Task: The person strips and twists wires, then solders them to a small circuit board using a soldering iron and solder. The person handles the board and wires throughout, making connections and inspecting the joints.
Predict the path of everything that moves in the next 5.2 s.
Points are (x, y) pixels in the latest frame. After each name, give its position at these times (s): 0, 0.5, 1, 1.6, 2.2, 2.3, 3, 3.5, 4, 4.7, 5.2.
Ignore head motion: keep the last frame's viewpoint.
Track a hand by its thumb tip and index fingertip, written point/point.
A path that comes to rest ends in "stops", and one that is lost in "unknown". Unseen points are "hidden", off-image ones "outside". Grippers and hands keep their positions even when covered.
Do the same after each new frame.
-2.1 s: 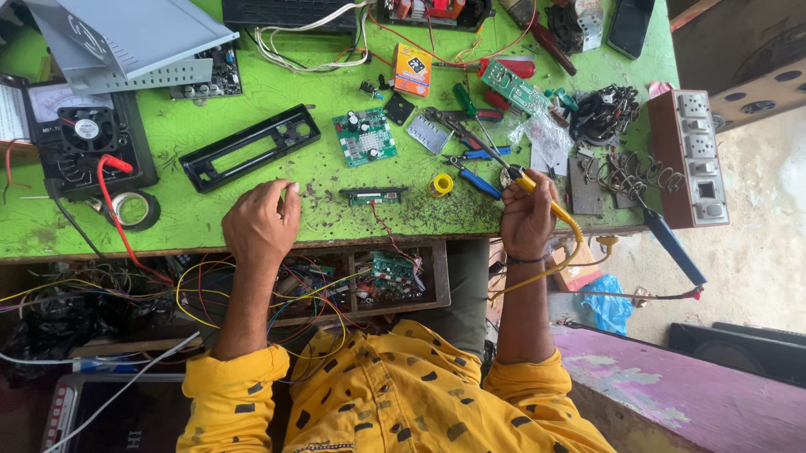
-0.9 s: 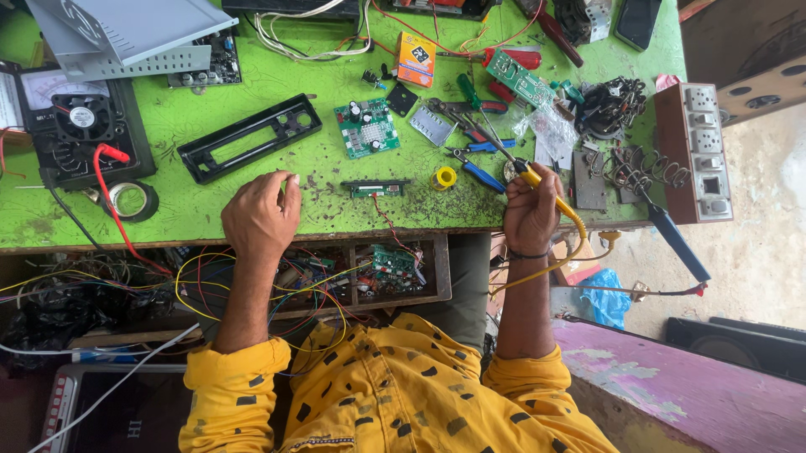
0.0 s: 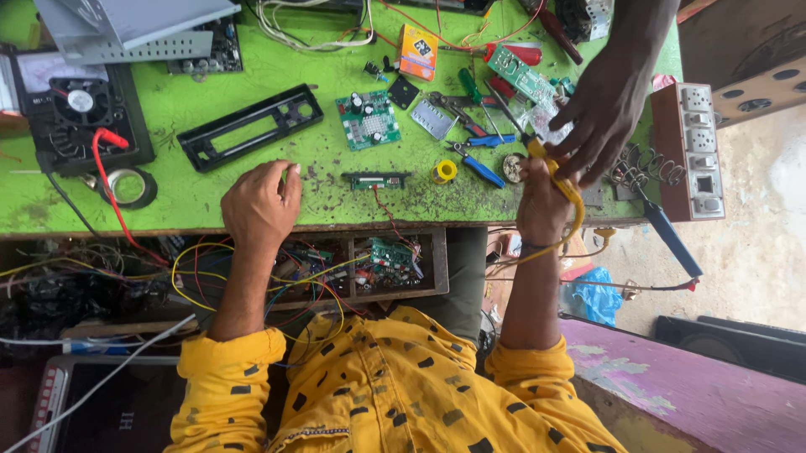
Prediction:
narrow circuit module with red lead: (377, 180) (377, 180) (377, 180) (391, 145) (359, 167) stops
bunch of thin colored wires: (296, 287) (296, 287) (296, 287) (296, 287) (291, 287) (296, 293) (339, 323) (367, 327) (358, 306) (366, 282) (378, 267)
left hand: (294, 165)/(289, 166) (297, 162)/(290, 164) (335, 174)/(320, 159) (374, 237)/(386, 218) (360, 280)/(352, 267) (358, 287)/(356, 288) (342, 341)/(333, 335) (355, 276)/(347, 280) (361, 325)/(355, 317) (357, 230)/(375, 228) (375, 240)/(382, 236)
right hand: (544, 155)/(551, 139) (603, 125)/(612, 111) (572, 193)/(616, 174) (422, 144)/(420, 140) (409, 234)/(410, 231) (398, 279)/(399, 278) (362, 296)/(351, 316) (421, 313)/(414, 329) (383, 268)/(369, 288) (369, 294)/(372, 308) (386, 273)/(379, 265)

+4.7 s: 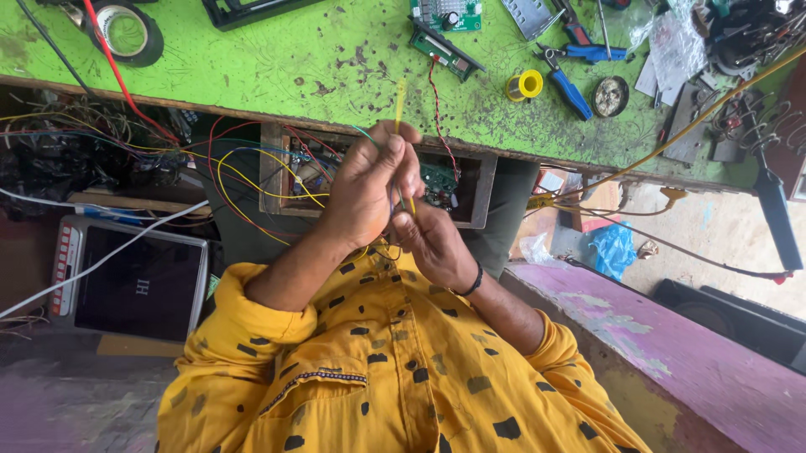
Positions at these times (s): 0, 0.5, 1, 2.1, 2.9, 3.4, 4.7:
bunch of thin colored wires: (403, 205) (418, 189) (419, 180) (413, 189) (406, 187) (404, 180) (403, 180)
left hand: (399, 142)/(419, 142) (418, 156)/(425, 153) (396, 158)/(408, 141) (404, 166)/(396, 124) (393, 157)/(392, 134) (390, 156)/(393, 133) (405, 162)/(402, 140)
right hand: (400, 216)/(398, 230) (420, 195)/(413, 185) (426, 191)/(417, 184) (420, 198)/(416, 211) (432, 200)/(423, 192) (432, 197)/(427, 199) (410, 173)/(408, 169)

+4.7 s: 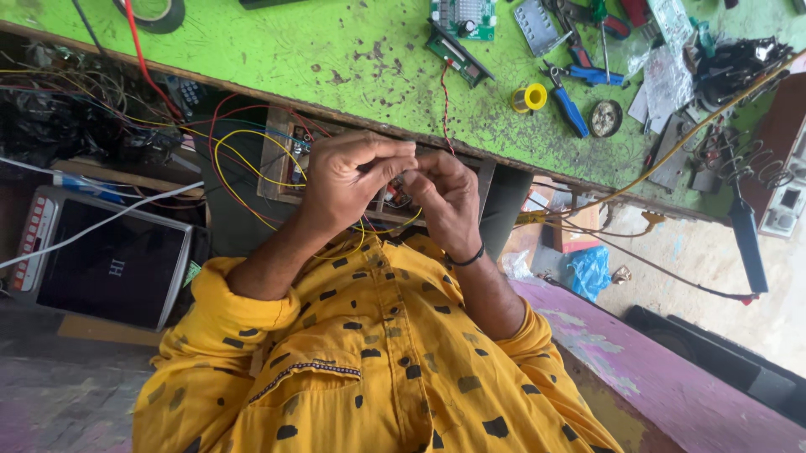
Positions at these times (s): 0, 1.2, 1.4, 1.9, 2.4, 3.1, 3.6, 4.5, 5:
bunch of thin colored wires: (403, 179) (372, 140) (376, 144) (380, 141) (393, 70) (355, 20) (355, 49) (364, 166) (386, 163)
left hand: (408, 160)/(407, 138) (366, 126)/(360, 89) (373, 133)/(369, 97) (369, 127)/(370, 114) (338, 9)/outside (339, 27)/outside (339, 25)/(346, 16) (329, 76)/(324, 58) (384, 154)/(373, 152)
right hand: (410, 173)/(408, 170) (377, 145)/(377, 147) (382, 150)/(382, 156) (385, 145)/(385, 150) (389, 63)/(392, 69) (351, 8)/(358, 16) (355, 49)/(356, 61) (413, 116)/(406, 113) (398, 155)/(400, 143)

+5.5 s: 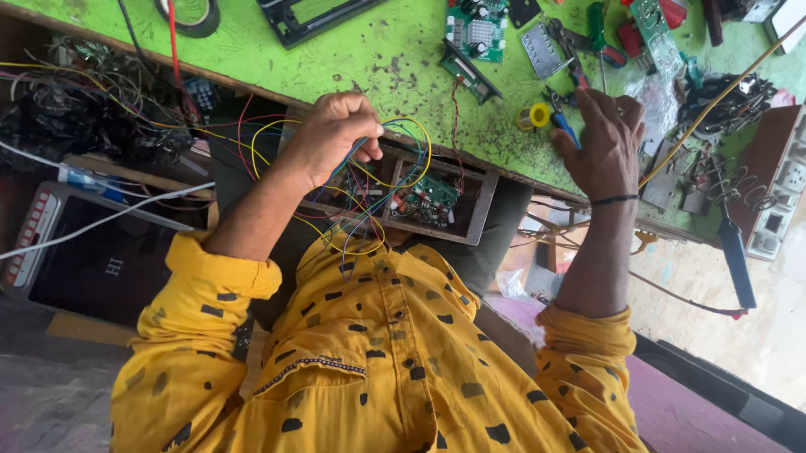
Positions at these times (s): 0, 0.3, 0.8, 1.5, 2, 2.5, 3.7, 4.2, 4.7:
bunch of thin colored wires: (384, 141) (389, 137) (406, 154) (403, 168) (403, 170) (378, 168) (419, 175) stops
blue-handled wire cutters: (563, 118) (627, 97) (423, 191) (422, 196) (419, 198) (417, 206) (452, 184) (446, 188) (438, 190)
left hand: (378, 126)/(375, 133) (381, 131)/(379, 135) (404, 153)/(396, 158) (399, 170)/(394, 172) (397, 173)/(390, 173) (384, 153)/(381, 151) (432, 159)/(427, 154) (428, 166)/(423, 156) (421, 172)/(417, 165)
right hand: (555, 136)/(579, 90) (609, 100)/(639, 56) (406, 205)/(410, 163) (406, 208)/(402, 180) (406, 210)/(400, 188) (411, 227)/(403, 194) (440, 188)/(441, 146) (436, 193)/(437, 157) (427, 196)/(429, 170)

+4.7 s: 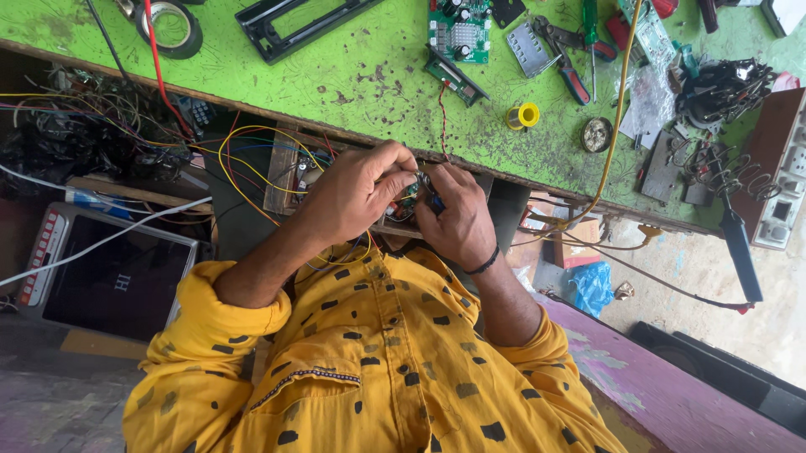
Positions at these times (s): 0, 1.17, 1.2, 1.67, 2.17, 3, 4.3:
bunch of thin colored wires: (405, 184) (396, 161) (398, 161) (401, 156) (388, 155) (380, 143) (402, 180)
blue-handled wire cutters: (431, 195) (493, 149) (491, 147) (499, 130) stops
red and black wire stripper: (565, 47) (565, 47) (565, 47) (562, 41) (590, 39) (457, 320) (433, 195)
left hand: (413, 177)/(408, 170) (394, 144)/(397, 143) (395, 142)/(399, 141) (396, 145)/(404, 138) (387, 140)/(384, 142) (379, 127)/(385, 131) (417, 185)/(415, 179)
right hand: (422, 200)/(422, 175) (472, 147)/(488, 124) (470, 144)/(488, 118) (569, 61)/(575, 48) (587, 47)/(598, 33) (496, 309)/(480, 304) (432, 207)/(435, 191)

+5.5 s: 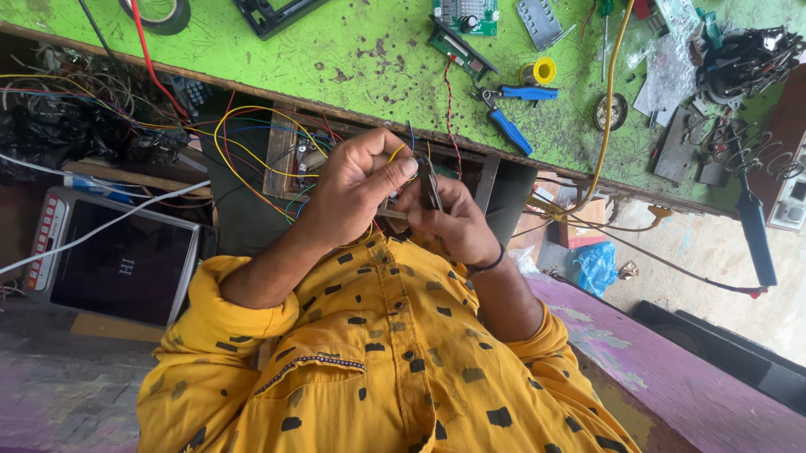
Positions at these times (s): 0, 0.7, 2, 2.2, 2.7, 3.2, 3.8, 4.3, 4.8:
red and black wire stripper: (429, 185) (432, 176) (430, 184) (429, 187) (561, 26) (569, 7) stops
small round flux tin: (611, 111) (611, 111) (611, 111) (611, 111) (611, 111) (611, 111) (611, 111) (684, 81) (438, 130)
left hand: (412, 165)/(414, 170) (407, 155)/(410, 159) (410, 161)/(407, 163) (410, 161)/(406, 162) (398, 152)/(402, 159) (390, 147)/(399, 143) (401, 151)/(413, 135) (394, 129)/(392, 135) (394, 132)/(388, 138)
right hand: (415, 217)/(406, 206) (427, 190)/(424, 153) (425, 193)/(436, 195) (422, 192)/(431, 197) (539, 36)/(561, 19) unknown

